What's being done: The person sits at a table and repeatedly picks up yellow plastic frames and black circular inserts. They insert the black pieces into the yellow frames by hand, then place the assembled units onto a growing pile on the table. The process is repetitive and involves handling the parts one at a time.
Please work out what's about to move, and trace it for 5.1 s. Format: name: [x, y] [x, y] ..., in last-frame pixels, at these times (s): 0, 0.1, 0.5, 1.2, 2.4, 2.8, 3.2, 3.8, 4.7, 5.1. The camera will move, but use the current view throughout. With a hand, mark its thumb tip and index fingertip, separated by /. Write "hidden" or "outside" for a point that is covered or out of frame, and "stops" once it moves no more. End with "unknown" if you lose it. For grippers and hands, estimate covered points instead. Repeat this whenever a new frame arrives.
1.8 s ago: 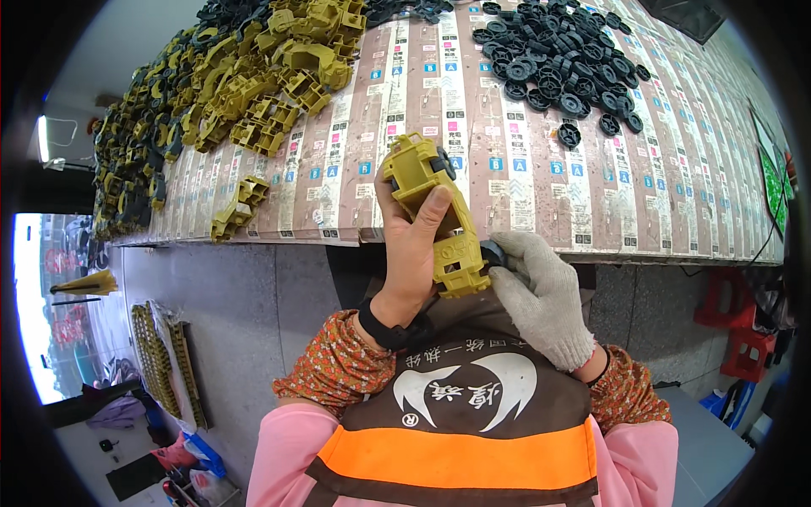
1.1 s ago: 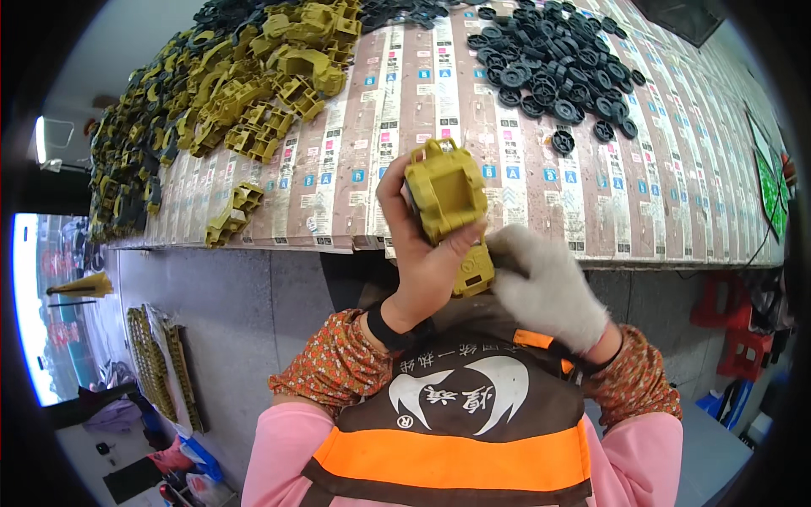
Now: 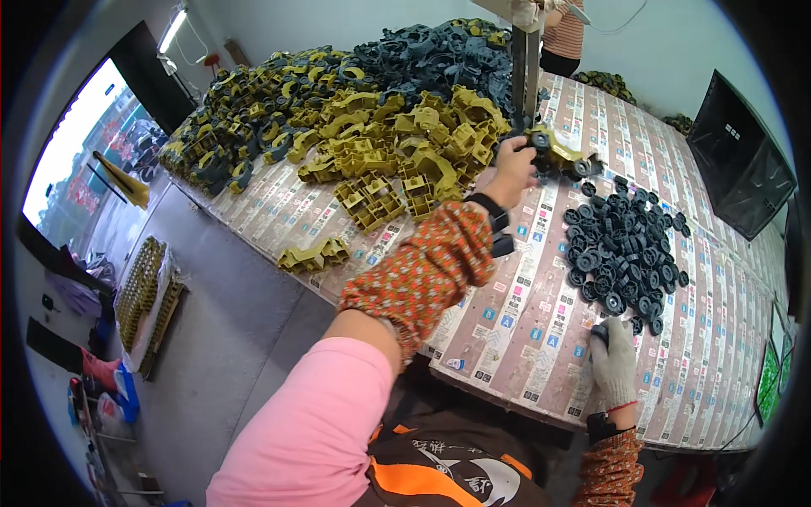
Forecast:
yellow plastic toy car frame: [436, 170] [436, 170] [436, 165] [490, 313] [494, 386] [492, 396] [493, 397] [496, 407] [465, 358] [466, 357]
black plastic wheel: [599, 333] [597, 331] [598, 333] [592, 364] [542, 373] [534, 380] hidden hidden [487, 327] [488, 327]
black plastic wheel: [634, 328] [634, 328] [634, 328] [634, 328] [634, 328] [634, 328] [634, 328] [634, 328] [511, 390] [495, 399]
left hand: [532, 150]/[521, 140] [498, 155]/[498, 145] [457, 177]/[428, 145] [481, 322]/[504, 276] [519, 370]/[520, 327] [515, 396]/[509, 334] [507, 408]/[506, 342] [506, 414]/[517, 353] [482, 337]/[473, 319] [484, 344]/[471, 315]
right hand: [599, 335]/[606, 329] [599, 335]/[606, 330] [600, 337]/[606, 332] [601, 368]/[611, 351] [544, 380]/[544, 354] [533, 388]/[538, 360] [516, 408]/[532, 370] [542, 391]/[539, 378] [514, 395]/[517, 379] [495, 414]/[501, 391]

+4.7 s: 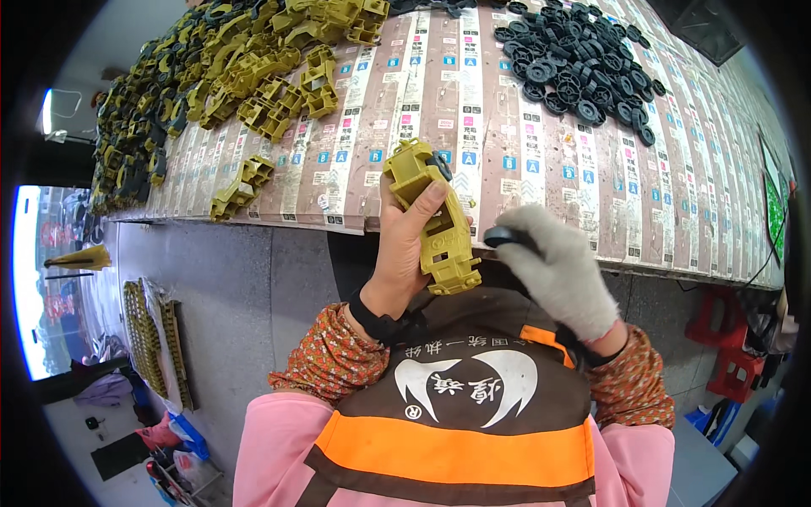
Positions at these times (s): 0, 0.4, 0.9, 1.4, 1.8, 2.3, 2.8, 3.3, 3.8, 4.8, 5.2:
yellow plastic toy car frame: [433, 218] [435, 216] [448, 219] [440, 203] [432, 200] [402, 194] [434, 208] [478, 248] [453, 248] [486, 260] [497, 254]
black plastic wheel: [503, 237] [487, 255] hidden hidden hidden hidden hidden hidden hidden hidden hidden
black plastic wheel: hidden hidden hidden hidden hidden hidden [589, 115] [525, 175] [521, 215] [513, 222] [481, 191]
left hand: [443, 185]/[427, 170] [449, 191]/[420, 165] [480, 220]/[434, 175] [460, 191]/[431, 145] [452, 193]/[431, 153] [407, 180]/[403, 155] [431, 194]/[432, 165] [434, 189]/[480, 190] [455, 200]/[455, 177] [503, 261]/[475, 190] [506, 269]/[497, 197]
right hand: [511, 244]/[508, 223] [497, 275]/[493, 243] [503, 285]/[492, 260] [535, 212]/[523, 195] [475, 243]/[472, 205] [592, 138]/[590, 128] [587, 122]/[598, 107] [517, 190]/[524, 162] [520, 226]/[513, 196] [518, 244]/[515, 200] [527, 250]/[520, 213]

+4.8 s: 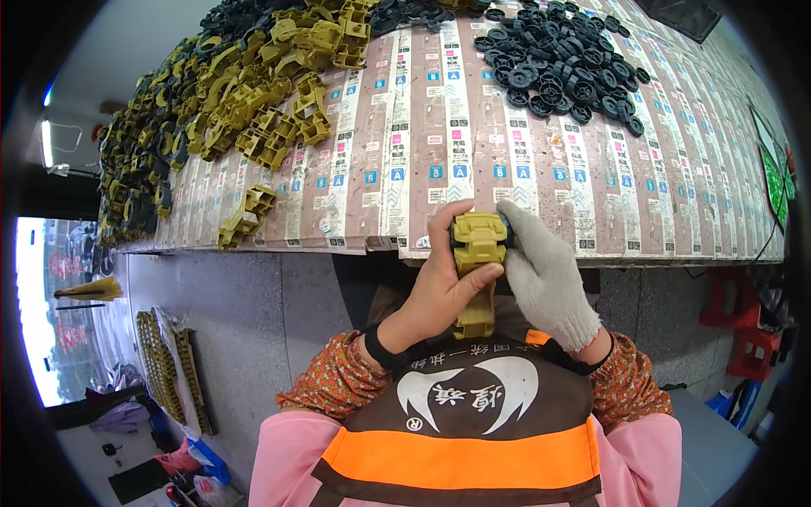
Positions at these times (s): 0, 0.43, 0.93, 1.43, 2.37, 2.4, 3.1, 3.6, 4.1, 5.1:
yellow plastic toy car frame: [478, 270] [487, 264] [432, 234] [428, 224] [442, 215] [441, 211] [480, 34] outside outside outside
yellow plastic toy car frame: [246, 217] [246, 217] [246, 217] [246, 217] [246, 217] [246, 217] [246, 217] [246, 217] [254, 215] [443, 208]
black plastic wheel: [507, 229] [473, 203] [434, 175] [418, 160] hidden hidden hidden hidden hidden hidden
black plastic wheel: hidden hidden [543, 109] [482, 234] hidden hidden hidden hidden hidden hidden
left hand: [500, 269]/[467, 203] [505, 277]/[489, 207] [436, 207]/[405, 171] [426, 188]/[396, 162] [466, 209]/[384, 154] [464, 206]/[380, 153] [293, 202]/[288, 187] [252, 210]/[247, 199] [275, 214]/[256, 198] [418, 227]/[437, 190]
right hand: [514, 251]/[507, 208] [523, 256]/[514, 220] [556, 97]/[556, 83] [493, 243]/[486, 216] [488, 286]/[480, 233] [483, 285]/[478, 230] [491, 24]/[485, 45] [468, 8]/[467, 3] [538, 137]/[531, 113] [552, 119]/[553, 105]

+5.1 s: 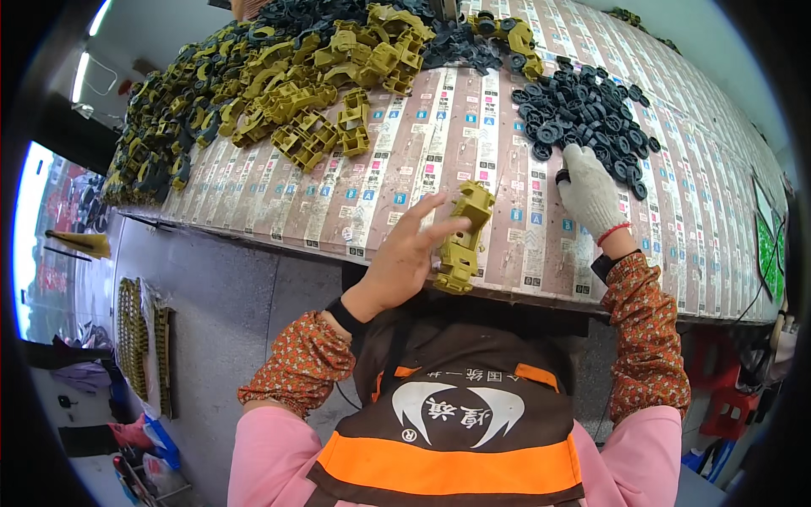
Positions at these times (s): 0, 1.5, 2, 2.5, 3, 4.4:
yellow plastic toy car frame: [464, 237] [463, 284] [471, 287] [473, 279] [430, 260] [436, 246]
black plastic wheel: [564, 179] [495, 244] [478, 235] [461, 226] [445, 218] hidden
left hand: [437, 251]/[462, 220] [478, 271]/[462, 232] [488, 291]/[473, 240] [488, 274]/[476, 229] [429, 237]/[435, 229] [453, 244]/[411, 203]
right hand: [568, 175]/[571, 162] [499, 259]/[499, 231] [508, 279]/[501, 253] [540, 222]/[532, 217] [571, 170]/[576, 163] [485, 318]/[470, 270]

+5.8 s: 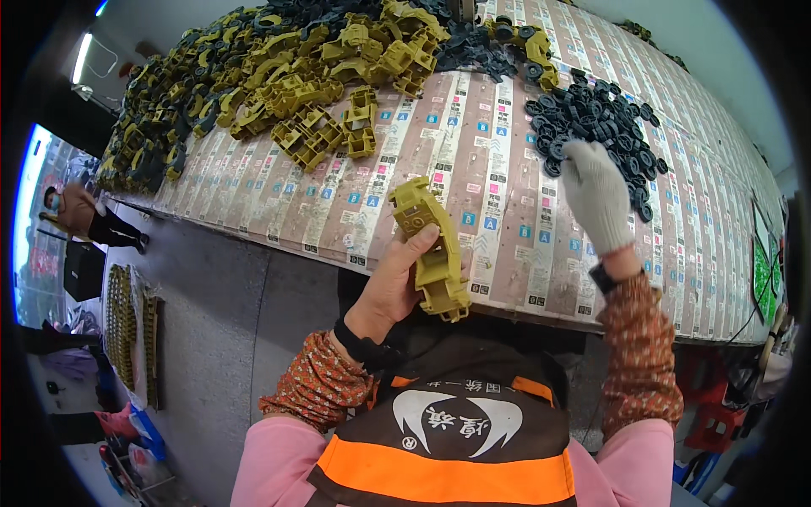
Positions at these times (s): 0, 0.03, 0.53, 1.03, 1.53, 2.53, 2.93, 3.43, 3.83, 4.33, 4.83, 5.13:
yellow plastic toy car frame: [431, 248] [431, 249] [425, 266] [445, 287] [452, 288] [413, 262] [409, 255] [409, 254] [412, 254] [449, 254] [507, 124] [569, 52]
black plastic wheel: [561, 149] [561, 149] [555, 159] [478, 240] [484, 242] [424, 209] [409, 201] [407, 196] [416, 206] hidden hidden hidden
black plastic wheel: hidden hidden hidden hidden hidden [554, 166] [488, 237] [454, 279] [455, 275] hidden hidden hidden
left hand: [431, 228]/[440, 219] [432, 228]/[439, 218] [410, 230]/[438, 235] [447, 264]/[442, 228] [464, 279]/[436, 227] [407, 236]/[417, 223] [407, 238]/[410, 223] [415, 241]/[406, 222] [421, 245]/[403, 223] [447, 269]/[421, 229] [442, 177]/[428, 140] [368, 128]/[341, 108]
right hand: [564, 164]/[566, 157] [568, 158]/[569, 149] [551, 165]/[552, 147] [490, 245]/[474, 224] [491, 258]/[483, 234] [556, 161]/[566, 157] [490, 240]/[489, 224] [462, 288]/[459, 273] [464, 288]/[460, 268] [470, 309]/[463, 274] [501, 154]/[506, 155] [561, 57]/[567, 70]

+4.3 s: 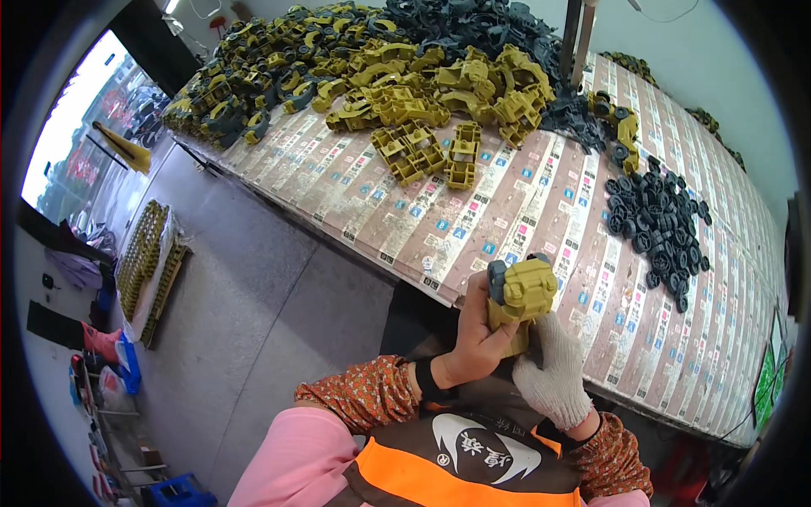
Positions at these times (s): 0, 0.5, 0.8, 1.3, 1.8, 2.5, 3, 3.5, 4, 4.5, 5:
yellow plastic toy car frame: [520, 300] [594, 198] [653, 141] [644, 146] stops
yellow plastic toy car frame: [463, 156] [463, 156] [463, 156] [472, 152] [498, 191] [517, 314] [515, 327] [517, 328] [521, 324] [497, 298] [496, 285]
black plastic wheel: hidden hidden hidden hidden [609, 218] [562, 280] [553, 300] [552, 299] [550, 298] [518, 264] [510, 244]
black plastic wheel: hidden hidden hidden hidden hidden hidden hidden hidden hidden [614, 218] [531, 323]
left hand: [516, 313]/[505, 272] [529, 231]/[522, 193] [466, 163]/[445, 136] [476, 177]/[462, 141] [480, 198]/[493, 168] [524, 290]/[535, 272] [532, 316]/[527, 286] [533, 326]/[522, 283] [537, 321]/[528, 285] [509, 278]/[504, 262] [513, 272]/[497, 248]
right hand: [524, 353]/[526, 321] [586, 225]/[585, 225] [646, 146]/[647, 158] [632, 182]/[632, 177] [618, 232]/[617, 224] [563, 286]/[562, 273] [553, 314]/[558, 292] [551, 324]/[555, 301] [567, 297]/[555, 292] [617, 228]/[617, 219] [531, 332]/[530, 306]

